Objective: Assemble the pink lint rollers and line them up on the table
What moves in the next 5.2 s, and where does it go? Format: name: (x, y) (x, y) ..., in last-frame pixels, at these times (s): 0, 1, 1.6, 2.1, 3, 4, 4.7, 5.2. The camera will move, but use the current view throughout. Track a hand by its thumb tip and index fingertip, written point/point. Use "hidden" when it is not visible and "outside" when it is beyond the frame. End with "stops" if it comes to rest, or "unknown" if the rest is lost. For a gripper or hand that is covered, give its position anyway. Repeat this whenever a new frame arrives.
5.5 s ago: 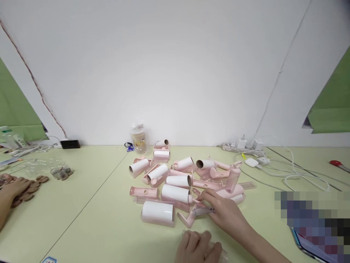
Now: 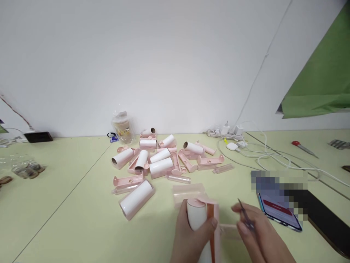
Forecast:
white lint roll: (199, 225) (198, 229) (176, 195) (193, 181) (181, 175) (169, 169) (198, 187) (170, 170)
pink roller frame: (214, 228) (215, 227) (208, 193) stops
small screwdriver: hidden (227, 203) (224, 174) (214, 181) (226, 155) hidden (228, 175) (199, 179)
round pink end cap: (195, 203) (188, 210) (166, 175) (200, 173) (205, 164) hidden hidden hidden
left hand: (211, 215)/(200, 206) (202, 212)/(195, 210) (179, 177)/(174, 179) (193, 186)/(198, 173) (188, 178)/(183, 168) (175, 167)/(165, 155) (199, 194)/(204, 178) (173, 171)/(167, 157)

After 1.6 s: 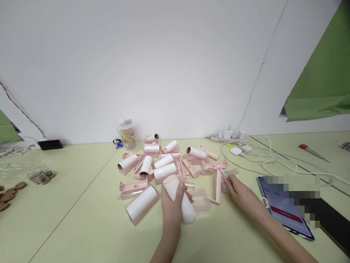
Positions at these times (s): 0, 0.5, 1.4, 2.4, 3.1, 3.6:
white lint roll: (180, 199) (196, 186) (185, 180) (173, 174) (201, 192) (173, 175)
small screwdriver: (227, 178) (217, 186) (227, 159) hidden (232, 179) (203, 184)
round pink end cap: (170, 180) (203, 178) (207, 168) hidden hidden hidden
left hand: (183, 181)/(178, 184) (197, 191)/(201, 177) (191, 183)/(186, 173) (178, 172)/(168, 160) (203, 198)/(207, 182) (176, 176)/(170, 162)
right hand: (224, 179)/(228, 187) (203, 182)/(199, 175) (216, 162)/(203, 166) (183, 191)/(180, 190) (229, 181)/(224, 178) (203, 185)/(203, 187)

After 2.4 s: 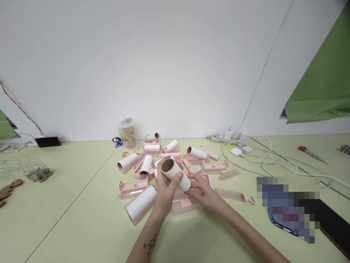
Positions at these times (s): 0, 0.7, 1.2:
white lint roll: (175, 174) (203, 193) (175, 175)
small screwdriver: hidden (233, 180) (204, 184)
left hand: (180, 172)/(170, 160) (205, 199)/(209, 183) (178, 176)/(172, 161)
right hand: (185, 191)/(181, 190) (231, 181)/(225, 179) (204, 185)/(204, 187)

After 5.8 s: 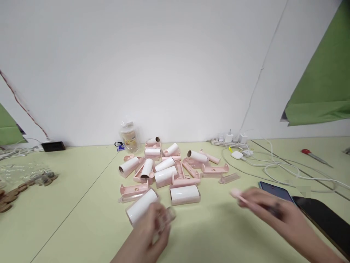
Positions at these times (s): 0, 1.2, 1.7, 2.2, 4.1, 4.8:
white lint roll: (185, 195) (191, 195) (186, 195) (186, 195) (221, 205) (225, 224)
translucent pink roller cover: (185, 199) (191, 200) (186, 199) (186, 199) (190, 195) (180, 214)

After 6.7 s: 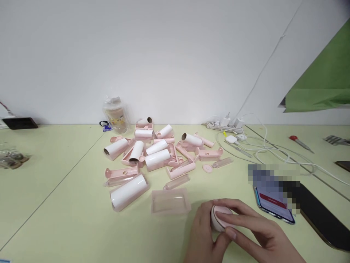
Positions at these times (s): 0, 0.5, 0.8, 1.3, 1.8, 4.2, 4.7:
white lint roll: (220, 219) (220, 219) (223, 219) (221, 219) (221, 220) (228, 225) (231, 217)
round pink end cap: (223, 215) (223, 214) (225, 213) (225, 215) (224, 215) (239, 232) (239, 225)
left hand: (230, 228)/(223, 207) (228, 228)/(222, 205) (235, 229)/(223, 206) (226, 231)/(222, 206) (226, 230)/(217, 200) (228, 249)/(242, 236) (183, 173)/(185, 164)
right hand: (226, 232)/(215, 216) (228, 233)/(220, 225) (232, 223)/(221, 207) (237, 237)/(222, 222) (238, 237)/(224, 221) (236, 232)/(214, 200) unknown

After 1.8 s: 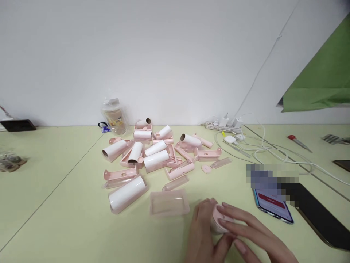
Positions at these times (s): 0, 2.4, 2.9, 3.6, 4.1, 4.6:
white lint roll: (220, 221) (227, 226) (230, 218) (234, 209) (223, 209) (203, 214)
pink roller frame: (180, 170) (180, 170) (186, 167) (189, 156) (188, 191) (184, 212)
round pink end cap: (206, 169) hidden hidden hidden (245, 178) hidden
round pink end cap: (223, 216) (237, 233) (238, 226) (238, 217) (213, 236) (196, 244)
left hand: (225, 231)/(215, 201) (227, 250)/(239, 237) (182, 174)/(183, 164) (188, 158)/(188, 153) (190, 177)/(191, 173) (183, 195)/(182, 182)
right hand: (236, 238)/(223, 221) (234, 232)/(213, 201) unknown

